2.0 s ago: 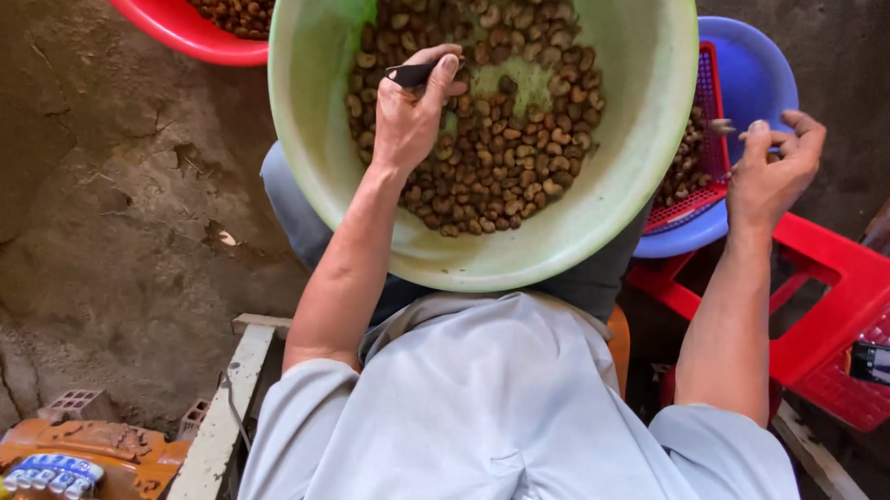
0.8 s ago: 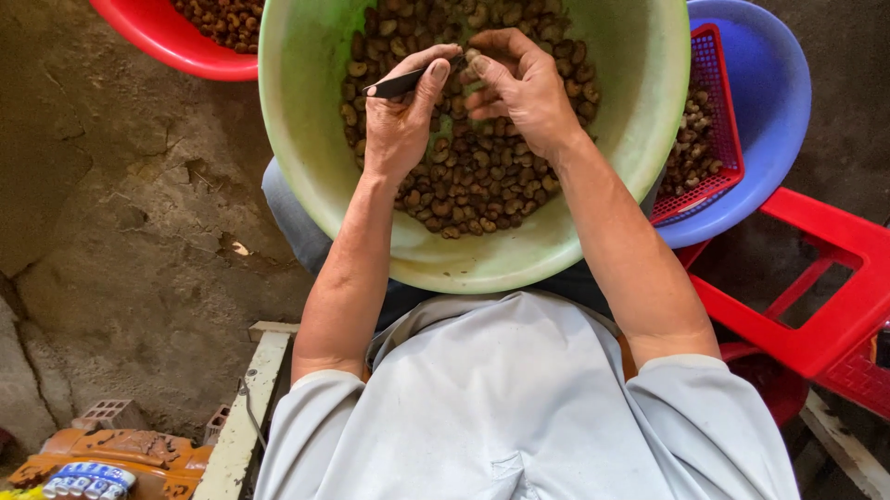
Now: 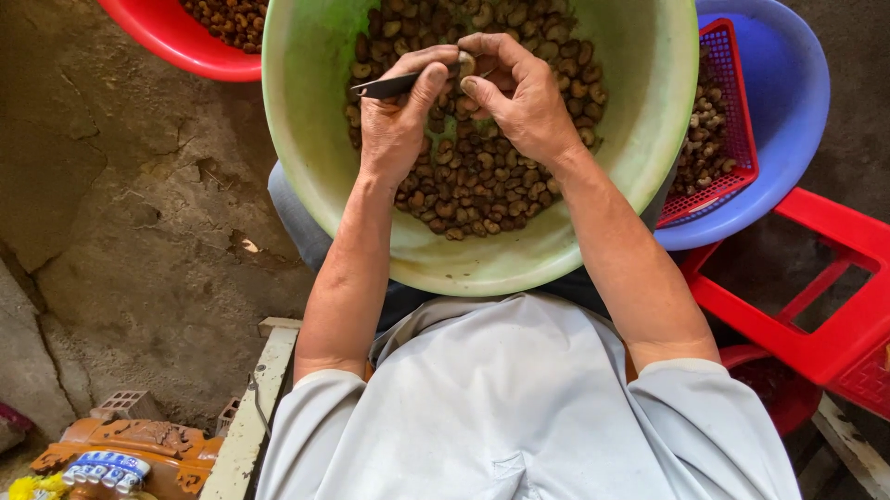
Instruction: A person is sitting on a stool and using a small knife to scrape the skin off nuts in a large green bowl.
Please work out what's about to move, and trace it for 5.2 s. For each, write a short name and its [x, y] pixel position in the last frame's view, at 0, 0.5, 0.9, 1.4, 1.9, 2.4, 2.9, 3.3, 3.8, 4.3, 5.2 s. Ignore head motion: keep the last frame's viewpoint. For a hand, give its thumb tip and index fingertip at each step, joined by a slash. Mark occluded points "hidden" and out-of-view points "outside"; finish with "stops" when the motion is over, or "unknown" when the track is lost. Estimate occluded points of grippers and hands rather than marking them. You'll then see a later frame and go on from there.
small black knife: [398, 85] [397, 83] [400, 87] [406, 89] [405, 88] [395, 82] [391, 82] [393, 84] [400, 85] [410, 86] [416, 87]
cashew nut: [466, 62] [465, 68] [468, 64] [469, 71] [469, 62] [470, 51] [466, 55] [469, 52] [779, 40] hidden hidden
left hand: [442, 70]/[455, 56] [439, 70]/[456, 56] [446, 76]/[458, 59] [454, 70]/[466, 56] [451, 68]/[463, 53] [440, 62]/[456, 44] [432, 58]/[446, 39] [439, 70]/[453, 53] [434, 78]/[446, 62] [447, 80]/[456, 69] [450, 80]/[462, 69]
right hand: [464, 81]/[459, 47] [458, 87]/[464, 57] [461, 86]/[473, 56] [466, 89]/[474, 62] [466, 80]/[466, 59] [469, 67]/[469, 47] [470, 64]/[464, 45] [474, 62]/[463, 48] [773, 56]/[786, 40] [743, 103]/[751, 83] [480, 141]/[481, 128]

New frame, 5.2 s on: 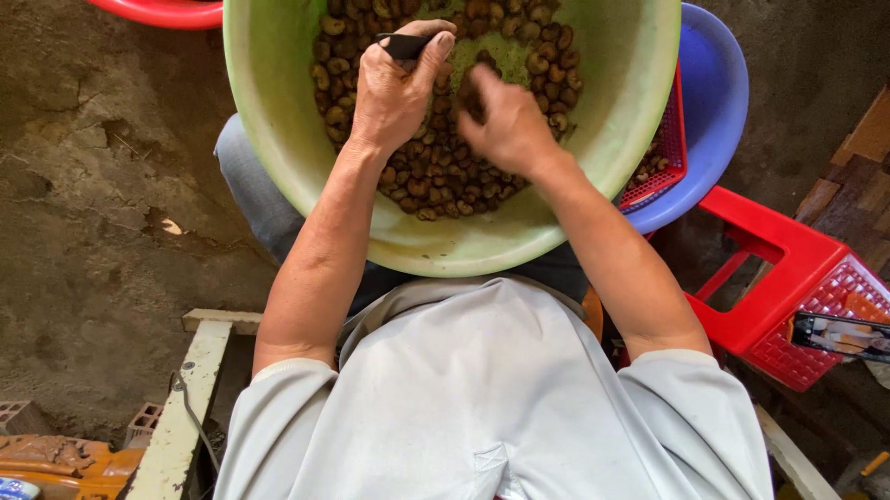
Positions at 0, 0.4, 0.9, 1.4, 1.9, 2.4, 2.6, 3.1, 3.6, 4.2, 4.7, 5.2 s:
small black knife: [407, 44] [393, 39] [399, 34] [391, 34] [400, 40] [395, 35] [393, 33] [390, 31] [398, 36] [403, 50] [415, 57] [430, 70]
cashew nut: hidden [458, 33] [468, 24] [463, 29] [466, 38] [467, 36] [470, 31] [464, 29] [499, 19] [678, 118] hidden hidden
left hand: [448, 40]/[457, 31] [440, 26]/[449, 13] [446, 27]/[462, 19] [439, 24]/[453, 14] [450, 34]/[463, 19] [444, 30]/[455, 18] [442, 25]/[456, 14] [439, 20]/[454, 9] [445, 27]/[454, 15] [440, 47]/[448, 41] [451, 48]/[458, 43] [475, 63]/[469, 59]
right hand: [460, 115]/[461, 102] [455, 45]/[455, 29] [461, 39]/[465, 16] [456, 45]/[463, 20] [460, 55]/[470, 37] [458, 48]/[466, 32] [457, 42]/[466, 25] [457, 45]/[462, 15] [492, 25]/[494, 12] [715, 112]/[726, 107] [509, 105]/[507, 107] [473, 98]/[462, 76]

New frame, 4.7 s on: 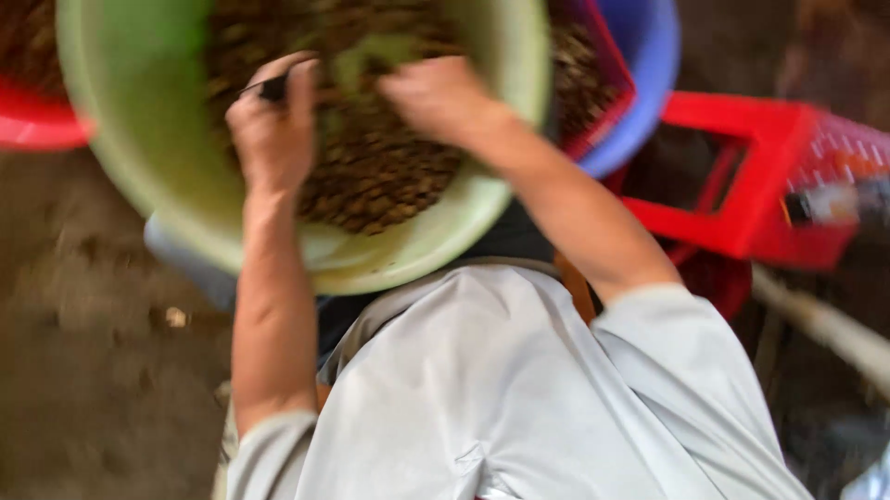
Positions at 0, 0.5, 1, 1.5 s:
left hand: [302, 66]/[310, 58] [328, 72]/[328, 68] [306, 53]/[306, 39] [303, 50]/[306, 38]
right hand: [404, 95]/[402, 98] [378, 100]/[359, 83] [353, 88]/[343, 57] [319, 53]/[328, 44]

